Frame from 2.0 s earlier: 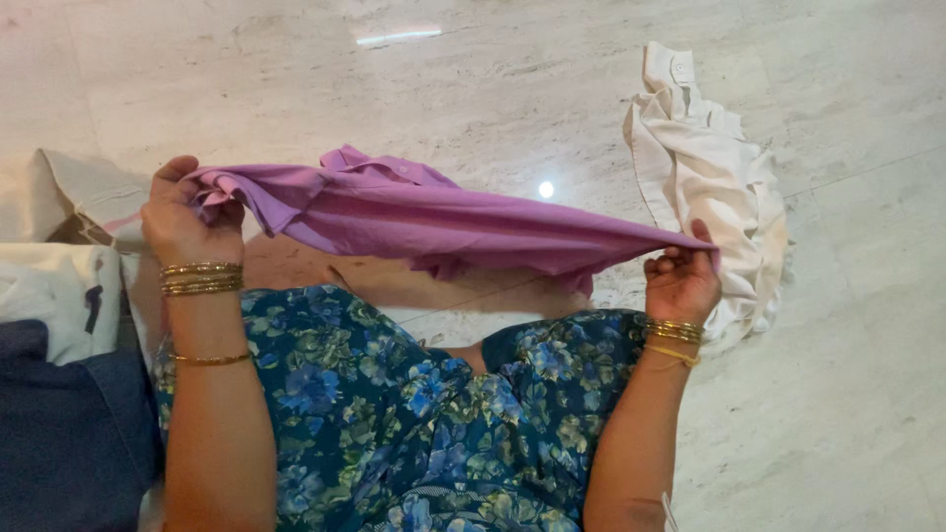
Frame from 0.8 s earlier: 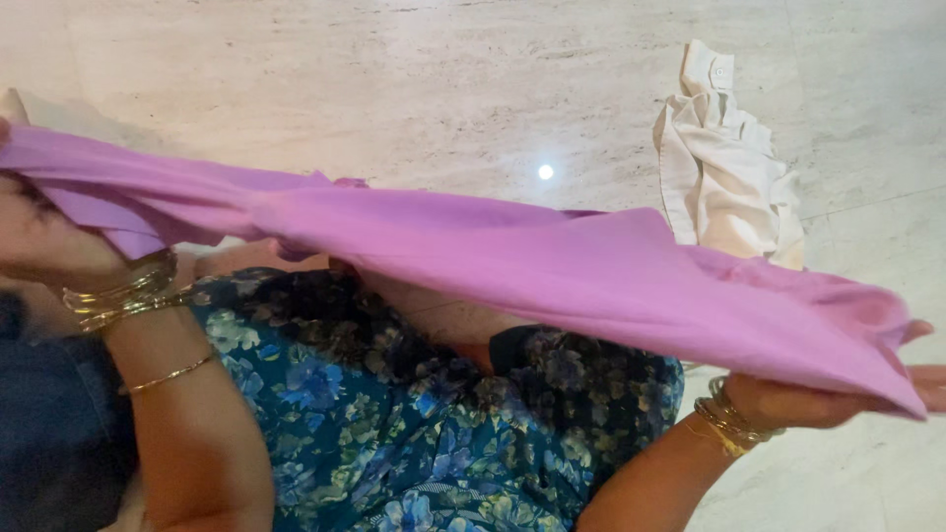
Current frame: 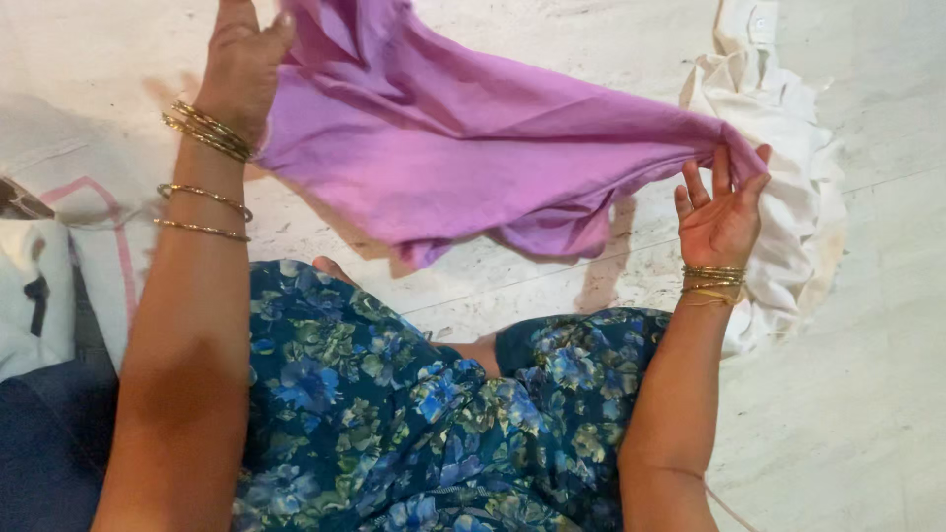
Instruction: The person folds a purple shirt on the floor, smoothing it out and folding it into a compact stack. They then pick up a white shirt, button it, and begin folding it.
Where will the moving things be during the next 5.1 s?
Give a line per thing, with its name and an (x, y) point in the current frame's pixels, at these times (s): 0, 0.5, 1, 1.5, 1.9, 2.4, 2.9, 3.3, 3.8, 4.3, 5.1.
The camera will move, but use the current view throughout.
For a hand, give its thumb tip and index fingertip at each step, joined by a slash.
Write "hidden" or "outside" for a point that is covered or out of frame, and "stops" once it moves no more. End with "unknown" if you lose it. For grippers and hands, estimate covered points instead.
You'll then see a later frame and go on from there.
purple shirt: (466, 145) (485, 125) (504, 122) (494, 162) (496, 170) (416, 134) (438, 133) (445, 117) (488, 170) (490, 169) (466, 129)
left hand: (272, 30)/(265, 34) (446, 280)/(426, 253) (409, 181)/(411, 188) (348, 176)/(342, 199) (396, 165)/(375, 129) (191, 17)/(194, 35) (347, 290)/(304, 219) (234, 175)/(236, 177) (308, 237)/(314, 233) (388, 321)/(393, 269) (273, 193)/(266, 174)
right hand: (769, 169)/(752, 144) (603, 243)/(626, 256) (698, 179)/(680, 178) (674, 263)/(680, 259) (656, 238)/(665, 216) (647, 235)/(669, 218) (559, 295)/(576, 252) (649, 232)/(654, 227) (674, 291)/(682, 270) (601, 303)/(608, 267) (649, 233)/(644, 229)

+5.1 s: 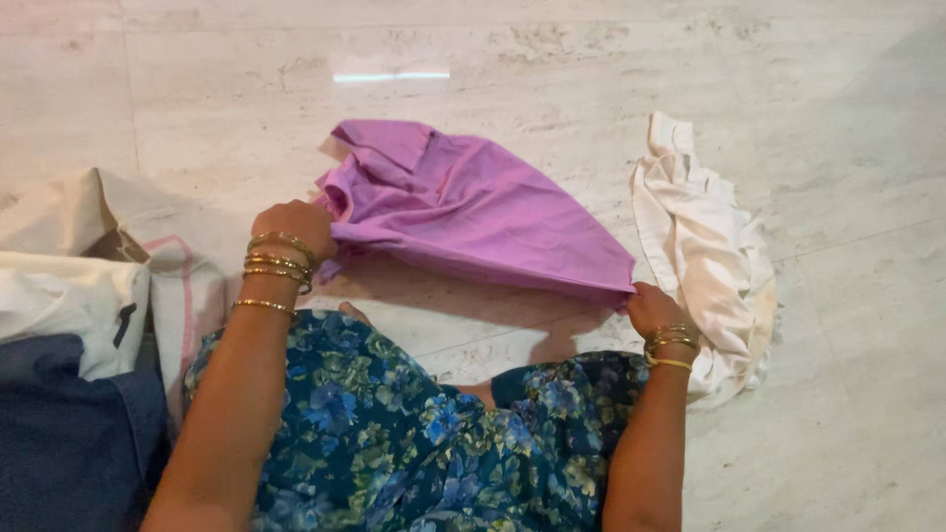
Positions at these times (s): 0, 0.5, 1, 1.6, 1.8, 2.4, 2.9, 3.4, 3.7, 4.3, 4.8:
purple shirt: (470, 214) (558, 18) (482, 167) (467, 217) stops
left hand: (324, 251)/(319, 240) outside (353, 237)/(380, 211) (322, 279)/(345, 286) (347, 249)/(362, 252) (432, 305)/(410, 231) (426, 312)/(410, 228) stops
right hand: (625, 292)/(622, 291) (796, 85)/(830, 40) (613, 276)/(613, 241) (629, 315)/(642, 310) (550, 291)/(553, 270) (428, 284)/(454, 240) (519, 310)/(538, 258) (550, 315)/(564, 264) (565, 298)/(590, 267) (436, 290)/(435, 242) (501, 302)/(499, 243)

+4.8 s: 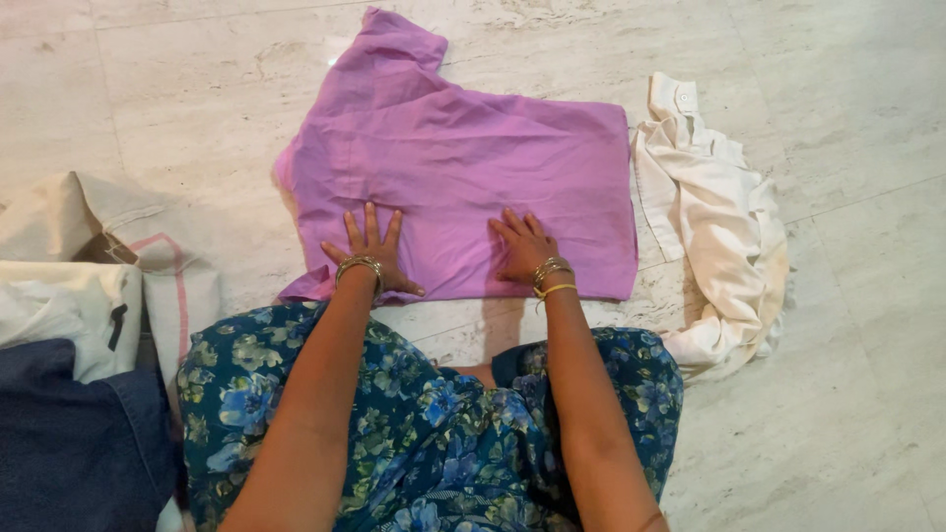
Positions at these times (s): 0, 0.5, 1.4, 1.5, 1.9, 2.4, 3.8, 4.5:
purple shirt: (461, 189) (461, 189) (473, 170) (471, 184) (466, 205) (466, 203) (450, 215) (437, 205)
left hand: (424, 299)/(398, 212) (425, 301)/(401, 213) (385, 291)/(380, 254) (377, 306)/(368, 268) (335, 291)/(318, 284) (347, 279)/(332, 269) (322, 265)/(321, 252) (290, 165)/(295, 136)
right hand: (500, 280)/(492, 220) (550, 274)/(550, 221) (599, 283)/(602, 269) (591, 293)/(595, 282) (583, 297)/(583, 289) (595, 306)/(594, 292) (653, 277)/(639, 270) (617, 238)/(616, 236)

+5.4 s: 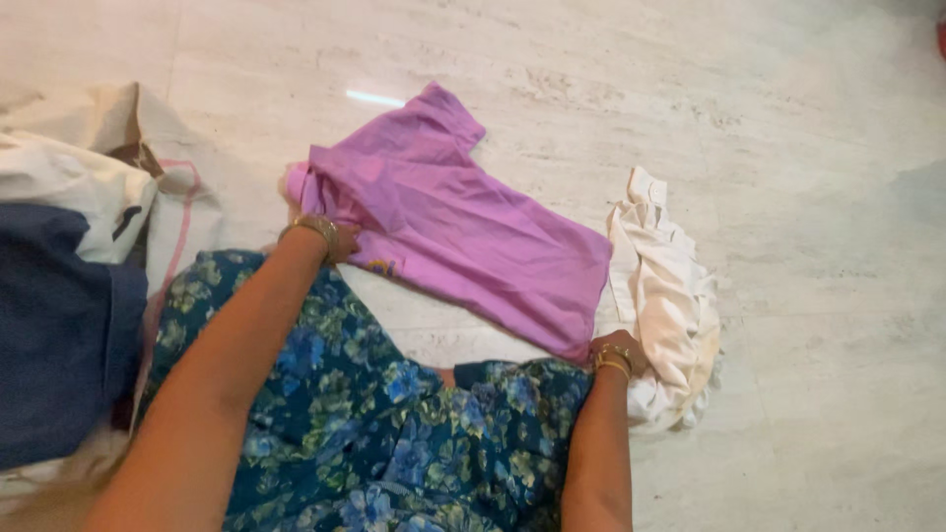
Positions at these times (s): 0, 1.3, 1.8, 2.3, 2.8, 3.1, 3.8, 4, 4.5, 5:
left hand: (341, 261)/(354, 255) (383, 264)/(378, 245) (410, 285)/(418, 263) (407, 302)/(422, 275) (409, 272)/(404, 267) (411, 304)/(429, 279) (414, 308)/(424, 284) (411, 314)/(424, 289) (418, 319)/(425, 293) (422, 281)/(422, 266)
right hand: (598, 344)/(609, 349) (503, 328)/(506, 311) (480, 312)/(487, 288) (499, 325)/(507, 295) (576, 328)/(590, 334) (463, 309)/(467, 282) (531, 348)/(539, 320) (556, 337)/(564, 336) (548, 329)/(556, 318) (533, 333)/(546, 308)

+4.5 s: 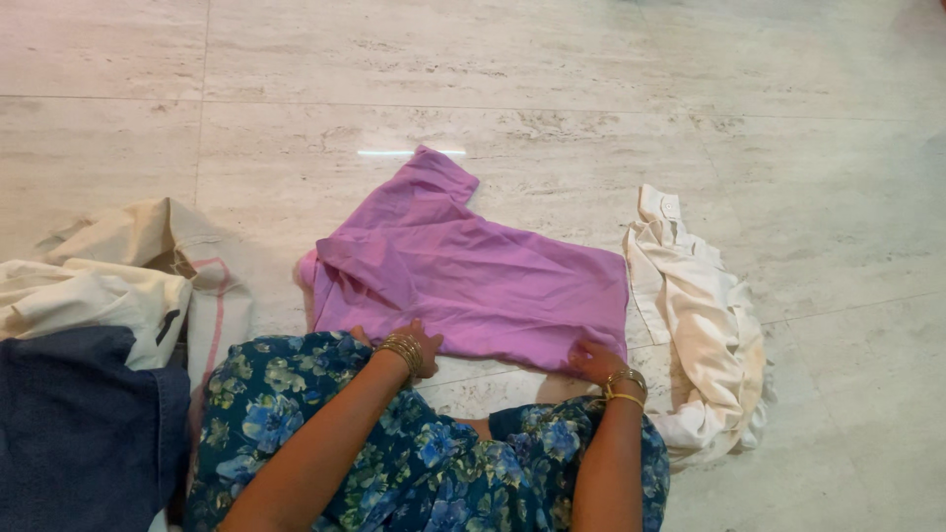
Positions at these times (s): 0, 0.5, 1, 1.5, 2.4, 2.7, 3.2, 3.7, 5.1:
purple shirt: (467, 285) (467, 285) (467, 285) (467, 285) (449, 281) (452, 282) (421, 290) (448, 301) (449, 311)
left hand: (432, 367)/(436, 339) (430, 329)/(428, 313) (413, 343)/(422, 323) (435, 327)/(435, 304) (451, 308)/(461, 293) (459, 316)/(465, 303) (416, 257)/(412, 262) (400, 243)/(394, 250) (296, 274)/(289, 285)
right hand: (566, 356)/(573, 343) (552, 363)/(561, 334) (587, 334)/(608, 326) (559, 296)/(565, 294) (463, 208)/(485, 201) (468, 193)/(471, 194) (413, 285)/(410, 276) (544, 269)/(538, 264) (616, 307)/(613, 311)

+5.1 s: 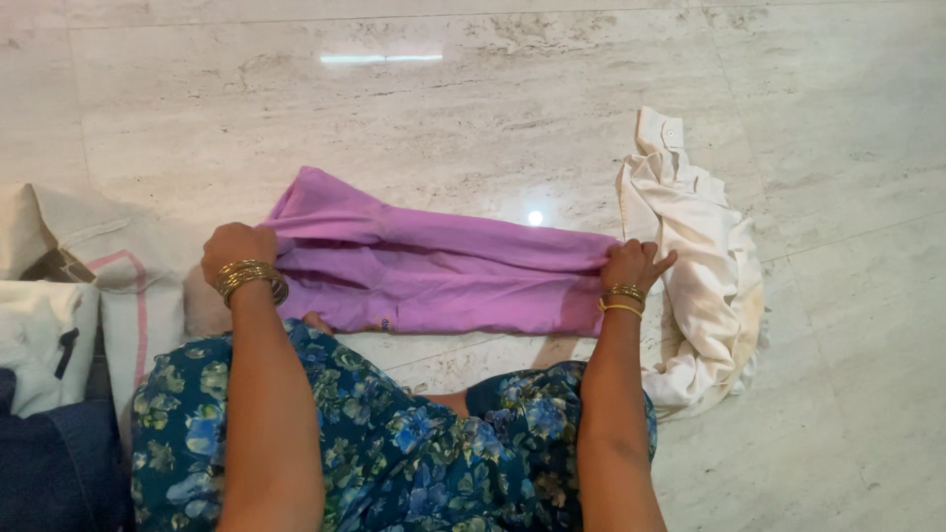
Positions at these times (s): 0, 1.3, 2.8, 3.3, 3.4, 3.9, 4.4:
purple shirt: (436, 269) (415, 255) stops
left hand: (253, 231)/(247, 243) (303, 219)/(270, 191) (408, 279)/(384, 232) stops
right hand: (617, 253)/(613, 256) (523, 246)/(564, 218) (543, 229)/(565, 210) (521, 222)/(557, 197) (462, 235)/(482, 202) (499, 229)/(519, 203) (539, 230)/(558, 209)

